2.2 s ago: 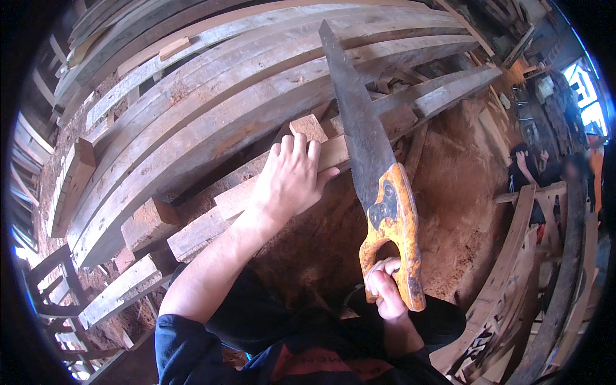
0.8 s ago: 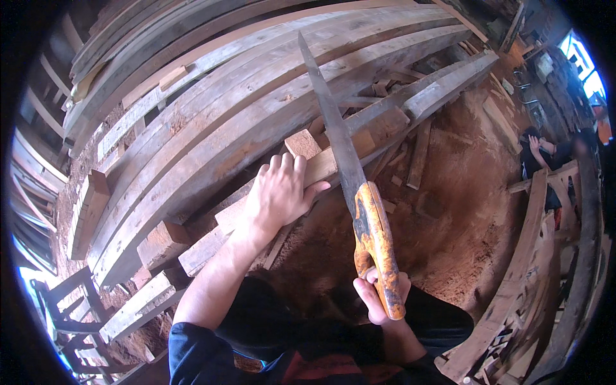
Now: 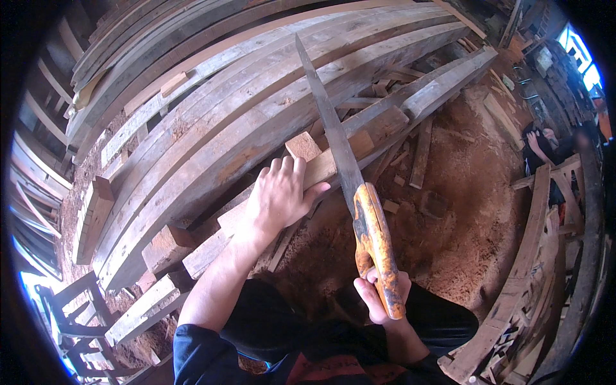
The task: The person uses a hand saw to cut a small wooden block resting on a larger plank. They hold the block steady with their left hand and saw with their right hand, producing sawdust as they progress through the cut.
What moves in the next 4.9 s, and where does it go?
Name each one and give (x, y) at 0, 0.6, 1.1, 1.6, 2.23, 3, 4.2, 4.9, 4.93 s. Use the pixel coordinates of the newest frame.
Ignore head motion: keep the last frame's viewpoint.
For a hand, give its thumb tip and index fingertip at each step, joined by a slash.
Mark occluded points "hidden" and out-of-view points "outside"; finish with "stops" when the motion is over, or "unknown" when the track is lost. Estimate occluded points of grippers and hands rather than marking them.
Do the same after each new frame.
hand saw with orange handle: (353, 185) (352, 184) (355, 182) (358, 180) (352, 182) (365, 182) stops
left hand: (326, 185)/(295, 165) (326, 185)/(296, 166) (326, 185)/(294, 168) (319, 186)/(294, 169) (313, 187)/(296, 174) (318, 190)/(296, 176) (323, 191)/(296, 170) (317, 188)/(296, 175) (317, 188)/(295, 174)
right hand: (357, 280)/(368, 281) (356, 280)/(368, 283) (360, 280)/(371, 277) (366, 278)/(377, 276) (362, 275)/(372, 278) (373, 279)/(382, 277) (366, 273)/(374, 280) stops

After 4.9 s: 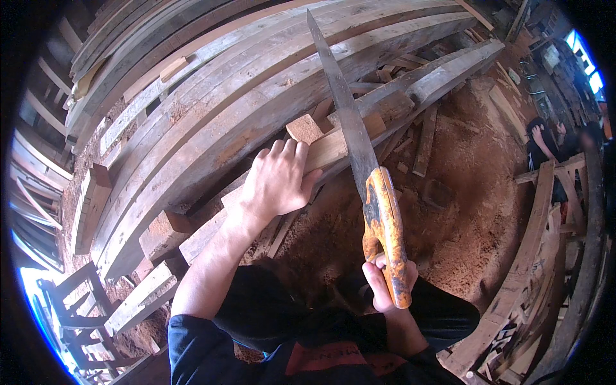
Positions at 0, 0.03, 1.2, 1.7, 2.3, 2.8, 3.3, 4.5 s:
hand saw with orange handle: (367, 167) (367, 167) (363, 169) (361, 168) (370, 164) (372, 188) (378, 199) (372, 178)
short light wooden beam with saw cuts: (306, 158) (306, 158) (307, 161) (305, 157) (306, 157) (304, 154) (310, 167) (301, 146)
left hand: (318, 171)/(297, 157) (318, 171)/(297, 157) (312, 178)/(289, 151) (326, 167)/(302, 151) (325, 165)/(302, 150) (326, 164)/(302, 150) (329, 171)/(306, 151) (326, 152)/(300, 135)
right hand: (367, 263)/(377, 265) (367, 263)/(377, 265) (367, 262)/(373, 268) (356, 266)/(365, 271) (369, 269)/(377, 262) (362, 293)/(376, 294) (367, 300)/(378, 301) (369, 280)/(382, 278)

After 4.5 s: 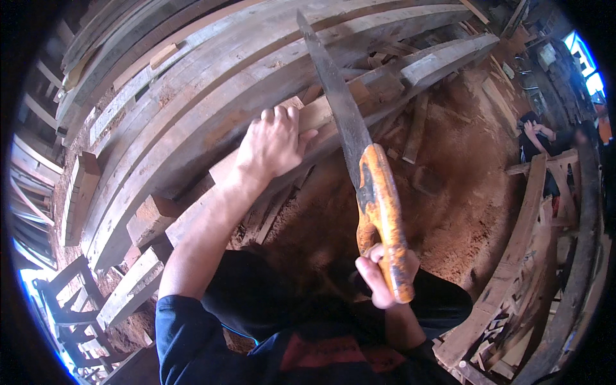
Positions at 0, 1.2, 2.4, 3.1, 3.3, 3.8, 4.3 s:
hand saw with orange handle: (361, 157) (373, 174) (403, 113) (405, 111) (392, 109) stops
short light wooden beam with saw cuts: (289, 126) (288, 120) (304, 128) (300, 131) stops
left hand: (314, 131)/(288, 114) (310, 124)/(286, 109) (318, 148)/(294, 120) (324, 148)/(296, 118) (319, 143)/(292, 112) (65, 186)/(76, 171) (74, 188)/(76, 184)
right hand: (358, 261)/(372, 260) (380, 281)/(392, 277) (416, 195)/(423, 197) (416, 193)/(424, 191) (412, 188)/(421, 185) (406, 189)/(419, 185) (403, 190)/(415, 183)

